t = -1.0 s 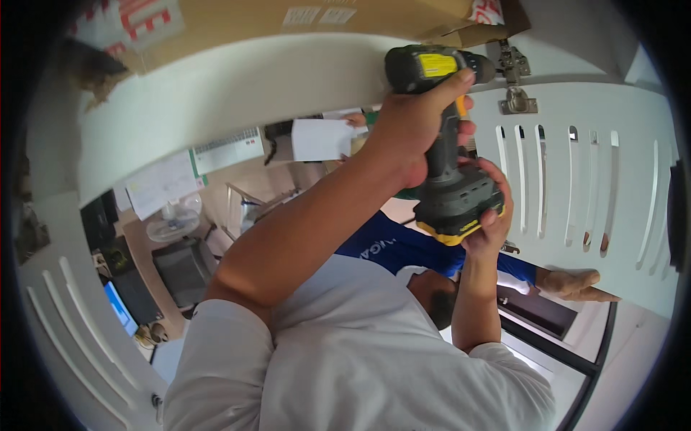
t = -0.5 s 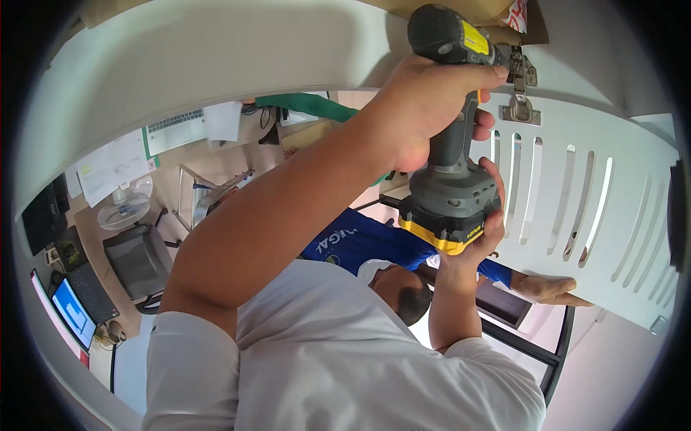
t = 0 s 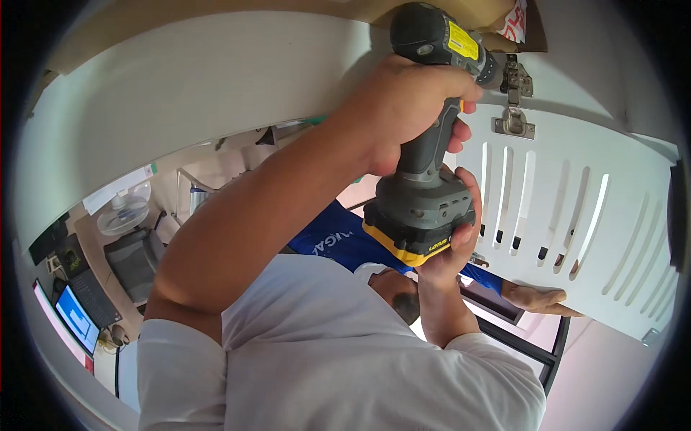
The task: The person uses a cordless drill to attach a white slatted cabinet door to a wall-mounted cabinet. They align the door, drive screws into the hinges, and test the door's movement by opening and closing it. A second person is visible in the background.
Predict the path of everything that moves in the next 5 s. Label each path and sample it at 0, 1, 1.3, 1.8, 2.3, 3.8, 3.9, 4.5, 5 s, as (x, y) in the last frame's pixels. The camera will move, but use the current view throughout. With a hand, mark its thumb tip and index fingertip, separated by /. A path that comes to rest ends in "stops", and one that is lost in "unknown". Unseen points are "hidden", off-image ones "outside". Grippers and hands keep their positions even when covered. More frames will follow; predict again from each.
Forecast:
grey and yellow cordless drill: (432, 129) (441, 133) (442, 135) (432, 130) (343, 244) outside outside outside (113, 420)
white slatted cabinet door with lock: (572, 213) (572, 213) (572, 213) (572, 213) (568, 203) (473, 95) (485, 95) hidden hidden
left hand: (477, 97)/(469, 99) (482, 94)/(476, 107) (481, 89)/(477, 100) (474, 87)/(469, 101) (367, 265)/(395, 140) unknown
right hand: (476, 233)/(454, 165) (493, 233)/(471, 170) (496, 226)/(477, 167) (484, 240)/(467, 164) (578, 300)/(578, 284) unknown

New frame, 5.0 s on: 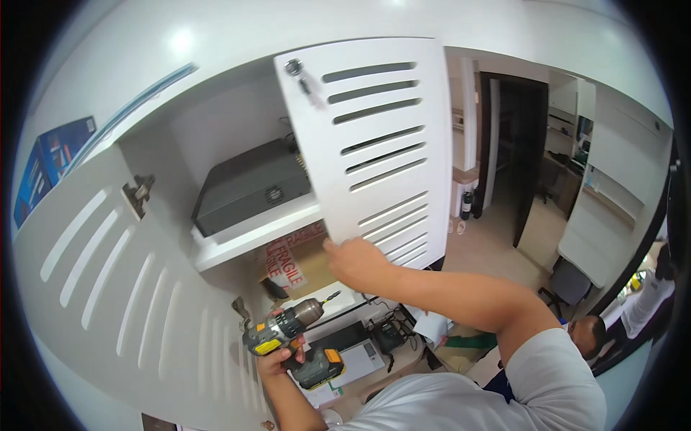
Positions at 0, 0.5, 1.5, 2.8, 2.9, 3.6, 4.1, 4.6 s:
grey and yellow cordless drill: (289, 343) (288, 348) (309, 330) (333, 337) (339, 338) (371, 366) (375, 358) (376, 353)
white slatted cabinet door with lock: (376, 153) (373, 157) (419, 155) (437, 229) (446, 231) (403, 234) (396, 234) (366, 216)
left hand: (288, 354)/(279, 312) (284, 354)/(274, 313) (306, 337)/(303, 300) (336, 345)/(343, 314) (341, 347)/(350, 318) (367, 373)/(367, 370) (377, 368)/(378, 363) (382, 366)/(383, 356)
right hand: (340, 265)/(340, 256) (344, 272)/(344, 266) (426, 326)/(423, 317) (435, 325)/(418, 315) (425, 326)/(410, 317) (405, 316)/(414, 284) (398, 317)/(406, 286) (384, 324)/(398, 287)

